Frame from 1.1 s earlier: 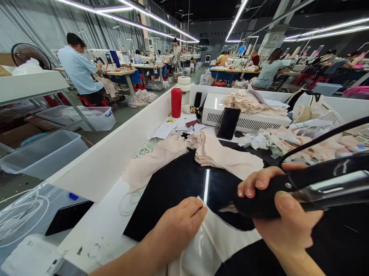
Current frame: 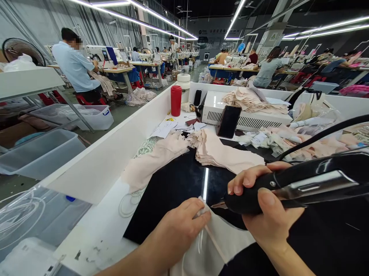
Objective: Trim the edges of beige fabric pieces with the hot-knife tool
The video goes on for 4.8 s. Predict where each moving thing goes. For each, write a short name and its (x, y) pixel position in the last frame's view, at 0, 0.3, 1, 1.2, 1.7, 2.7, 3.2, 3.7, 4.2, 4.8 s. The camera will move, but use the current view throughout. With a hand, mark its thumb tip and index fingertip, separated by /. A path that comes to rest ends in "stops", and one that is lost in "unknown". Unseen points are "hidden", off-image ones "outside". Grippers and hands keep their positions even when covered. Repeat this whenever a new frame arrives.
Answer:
black hot-knife tool: (300, 185) (306, 189) (362, 206) outside (337, 200) (346, 214) outside outside outside outside
beige fabric piece: (210, 244) (210, 244) (214, 247) (215, 250) (214, 249) (212, 250) (211, 250) (204, 228) (202, 226) (200, 224)
left hand: (196, 219)/(210, 215) (199, 218)/(212, 216) (204, 221)/(214, 218) (217, 227)/(223, 223) (213, 228)/(221, 223) (207, 229)/(222, 224) (209, 228)/(221, 224) (225, 237)/(232, 235) (219, 239)/(231, 226) (220, 240)/(231, 227)
right hand: (257, 185)/(266, 169) (258, 193)/(267, 174) (302, 205)/(308, 184) (310, 210)/(313, 186) (280, 202)/(288, 183) (283, 210)/(291, 189) (310, 210)/(321, 189) (339, 222)/(360, 206) (346, 229)/(364, 210) (326, 213)/(327, 191)

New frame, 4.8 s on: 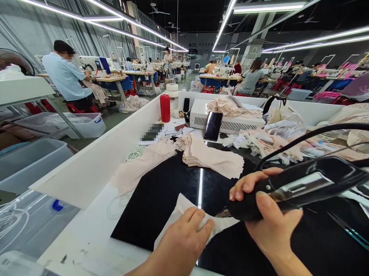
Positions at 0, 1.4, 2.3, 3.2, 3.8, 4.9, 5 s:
black hot-knife tool: (294, 189) (318, 193) (321, 201) (300, 193) (292, 191) outside outside
beige fabric piece: (184, 220) (185, 221) (181, 225) (180, 226) (180, 224) (184, 250) (185, 247)
left hand: (202, 233)/(211, 220) (197, 230)/(211, 220) (212, 230)/(219, 221) (211, 230)/(223, 221) (215, 230)/(221, 220) (201, 213)/(202, 215) (200, 212)/(202, 216)
right hand: (256, 189)/(263, 175) (272, 191)/(281, 177) (277, 198)/(287, 186) (260, 192)/(270, 181) (252, 189)/(262, 178) (309, 200)/outside unknown

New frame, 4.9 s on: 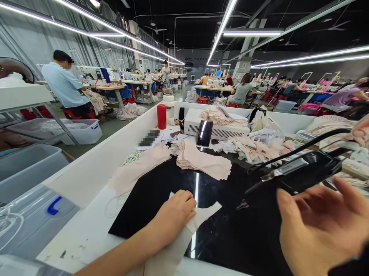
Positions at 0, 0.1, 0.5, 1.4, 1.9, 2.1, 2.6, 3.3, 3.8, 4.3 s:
beige fabric piece: (176, 242) (176, 240) (184, 223) (200, 161) (202, 163) stops
beige fabric piece: (140, 166) (140, 166) (140, 166) (140, 166) (147, 162) (147, 163) (176, 186) (188, 213) (178, 228) (186, 266)
left hand: (192, 210)/(193, 212) (191, 209)/(192, 212) (195, 190)/(199, 186) (186, 146)/(185, 145) (149, 160)/(148, 158) (148, 159)/(147, 161) (174, 186)/(175, 188) (189, 207)/(184, 199) (189, 202)/(179, 204) (208, 257)/(195, 258)

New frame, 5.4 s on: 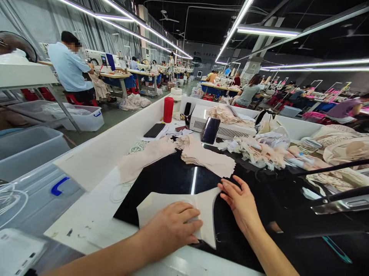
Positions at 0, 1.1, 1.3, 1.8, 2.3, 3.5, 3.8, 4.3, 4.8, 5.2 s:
black hot-knife tool: (334, 211) (337, 206) (329, 204) (296, 225) (289, 221) (287, 222) (286, 222) (286, 221) stops
beige fabric piece: (178, 211) (179, 206) (179, 205) (177, 205) stops
left hand: (199, 241)/(202, 225) (210, 237)/(205, 237) (212, 234)/(204, 241) (213, 234)/(212, 239) (215, 234)/(212, 235) (211, 232)/(212, 235) (211, 232)/(210, 235) stops
right hand: (222, 181)/(233, 176) (320, 195)/(342, 179) (301, 194)/(327, 175) (281, 227)/(285, 203) (266, 220)/(276, 200) (266, 224)/(277, 200) (264, 221)/(276, 200) (265, 224)/(278, 199) (264, 220)/(276, 198) (262, 217)/(275, 196)

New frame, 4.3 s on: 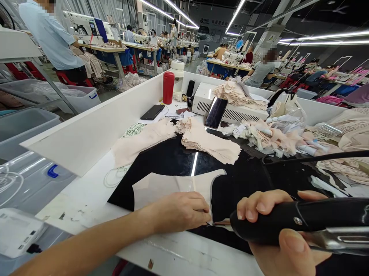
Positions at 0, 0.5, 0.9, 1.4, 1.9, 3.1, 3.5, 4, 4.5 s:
black hot-knife tool: (310, 223) (310, 222) (311, 221) (311, 220) (311, 219) (362, 201) (358, 198) stops
beige fabric piece: (174, 189) (173, 189) (173, 189) (173, 189) (173, 189) (169, 202) stops
left hand: (209, 219)/(208, 220) (208, 219)/(206, 222) (207, 219)/(206, 222) (208, 219)/(207, 222) (208, 220)/(207, 222) (235, 225)/(232, 222) (228, 226)/(228, 212) (226, 227)/(227, 210) (226, 227)/(227, 208)
right hand: (288, 230)/(305, 198) (287, 225)/(302, 196) (284, 221)/(301, 193) (280, 217)/(298, 192) (280, 219)/(298, 193) (306, 192)/(334, 178) (304, 191)/(331, 177) stops

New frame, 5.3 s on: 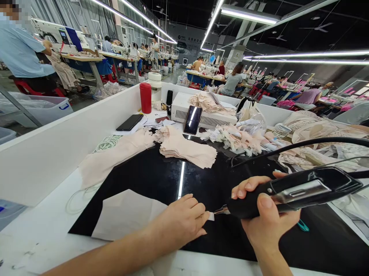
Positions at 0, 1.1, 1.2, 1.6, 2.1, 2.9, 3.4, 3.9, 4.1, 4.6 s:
black hot-knife tool: (293, 192) (289, 195) (288, 196) (287, 197) (264, 186) (270, 187) (272, 190) (270, 196) (280, 198) (280, 199)
left hand: (206, 235)/(205, 216) (203, 231)/(206, 215) (201, 229)/(202, 217) (192, 220)/(194, 218) stops
right hand: (257, 190)/(274, 175) (253, 193)/(270, 178) (254, 193)/(271, 178) (252, 193)/(270, 178) (235, 186)/(251, 171) (241, 185)/(259, 172) (241, 186)/(260, 173) (236, 193)/(253, 179) (246, 194)/(262, 178) (246, 194)/(264, 181)

